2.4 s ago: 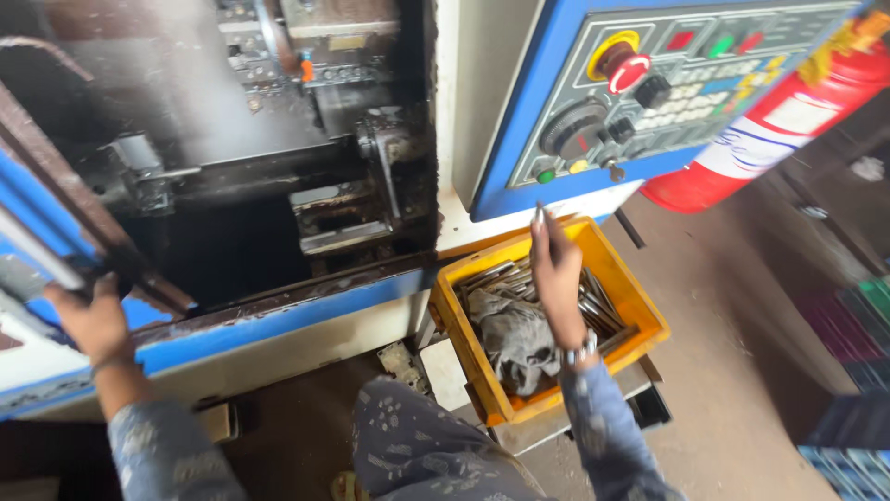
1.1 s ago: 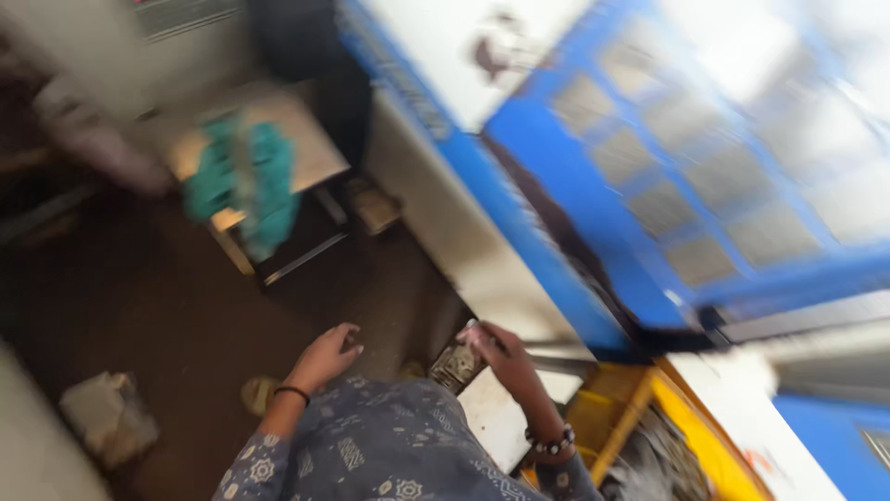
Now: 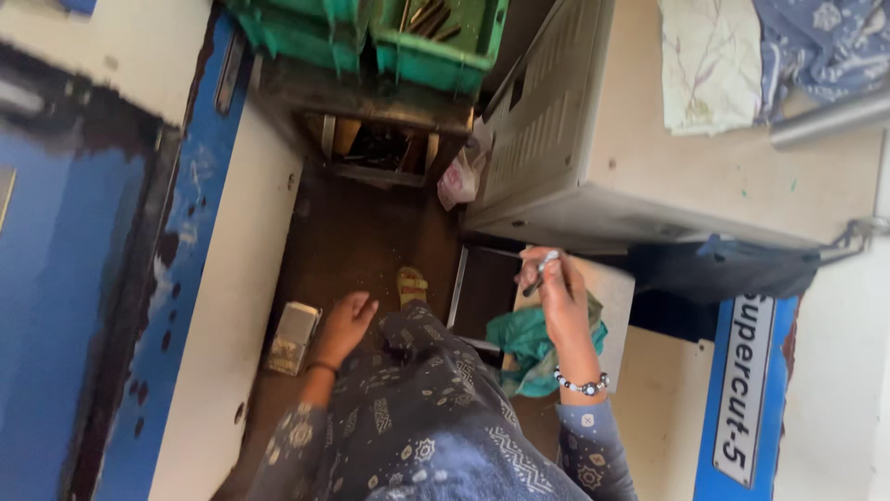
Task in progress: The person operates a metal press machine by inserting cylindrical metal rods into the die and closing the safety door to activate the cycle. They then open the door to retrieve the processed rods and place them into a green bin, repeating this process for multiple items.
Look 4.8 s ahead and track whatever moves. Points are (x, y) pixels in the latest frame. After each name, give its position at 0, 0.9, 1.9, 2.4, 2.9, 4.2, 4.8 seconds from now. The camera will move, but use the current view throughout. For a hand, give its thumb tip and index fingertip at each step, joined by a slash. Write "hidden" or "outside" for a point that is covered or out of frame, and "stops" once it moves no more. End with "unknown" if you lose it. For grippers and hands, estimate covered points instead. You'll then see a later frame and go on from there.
flat notched metal gauge: hidden (379, 131) (363, 95) (371, 76) hidden (375, 124) (349, 111)
cylindrical metal rod: (541, 271) (456, 108) (387, 93) (407, 45) outside hidden hidden
cylindrical metal rod: hidden hidden hidden hidden hidden outside (361, 85)
left hand: (374, 304)/(364, 297) (380, 128)/(327, 129) (360, 105)/(352, 98) (365, 84)/(369, 84) (386, 97)/(378, 108) (368, 127)/(362, 127) (346, 115)/(343, 109)
right hand: (551, 260)/(527, 257) (454, 101)/(451, 112) (388, 89)/(386, 96) (403, 54)/(402, 63) outside outside (369, 84)/(362, 88)

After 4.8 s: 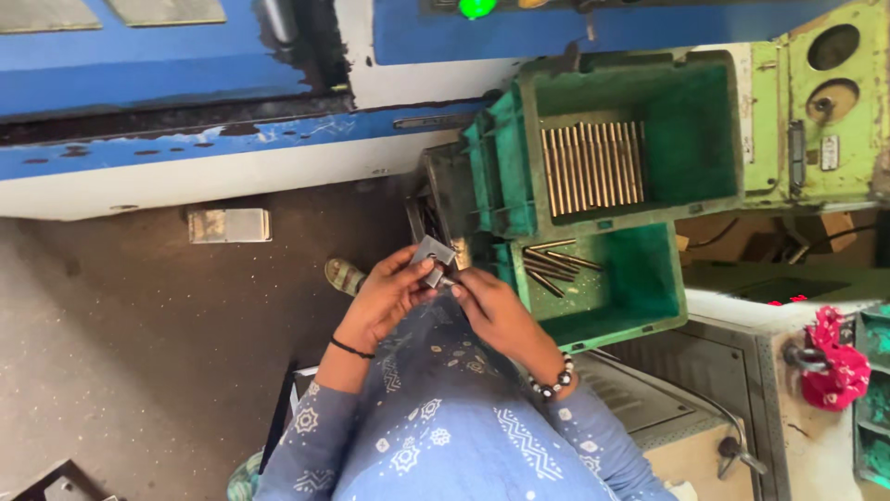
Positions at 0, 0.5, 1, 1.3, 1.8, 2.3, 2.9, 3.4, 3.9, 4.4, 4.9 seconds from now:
flat notched metal gauge: (432, 259) (415, 276) (446, 267) (465, 264) (466, 254) (461, 252) (460, 257) (486, 258) (477, 272) (464, 256) (468, 255)
cylindrical metal rod: (449, 280) (429, 290) (512, 286) (637, 129) (554, 145) hidden hidden hidden hidden hidden hidden
cylindrical metal rod: hidden hidden hidden hidden hidden (575, 257) (579, 270) (502, 276) (494, 283) (675, 137) (560, 169)
left hand: (426, 262)/(434, 250) (406, 276)/(419, 264) (434, 265)/(442, 257) (462, 266)/(462, 259) (468, 263)/(467, 257) (462, 257)/(456, 247) (455, 264)/(458, 257) (467, 265)/(475, 247) (457, 279)/(466, 259) (461, 264)/(462, 260) (469, 255)/(477, 240)
right hand: (452, 288)/(448, 281) (429, 295)/(429, 291) (478, 282)/(488, 285) (621, 147)/(626, 120) (556, 148)/(562, 129) (596, 271)/(597, 260) (577, 277)/(581, 260) (500, 292)/(507, 275) (494, 297)/(499, 287) (665, 159)/(664, 156) (555, 166)/(557, 163)

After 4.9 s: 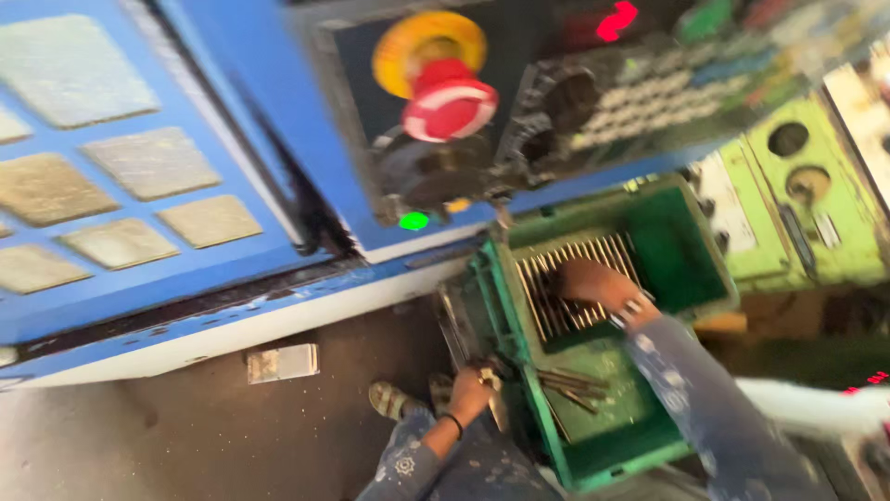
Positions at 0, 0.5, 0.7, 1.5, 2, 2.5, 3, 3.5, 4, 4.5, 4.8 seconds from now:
cylindrical metal rod: hidden (580, 404) (571, 404) (532, 402) (497, 401) (238, 258) stops
left hand: (492, 376)/(497, 360) (340, 271)/(320, 261) (338, 262)/(278, 244) (332, 219)/(316, 207) (325, 230)/(316, 210) (348, 246)/(329, 225) (357, 237)/(338, 229) (350, 232)/(333, 225) (344, 234)/(330, 224) (344, 231)/(329, 225) (338, 230)/(324, 223)
right hand: (550, 286)/(554, 282) (580, 425)/(589, 403) (545, 423)/(548, 404) (506, 408)/(514, 399) (460, 389)/(465, 378) (204, 268)/(196, 257) (218, 271)/(208, 266) (231, 232)/(228, 252) stops

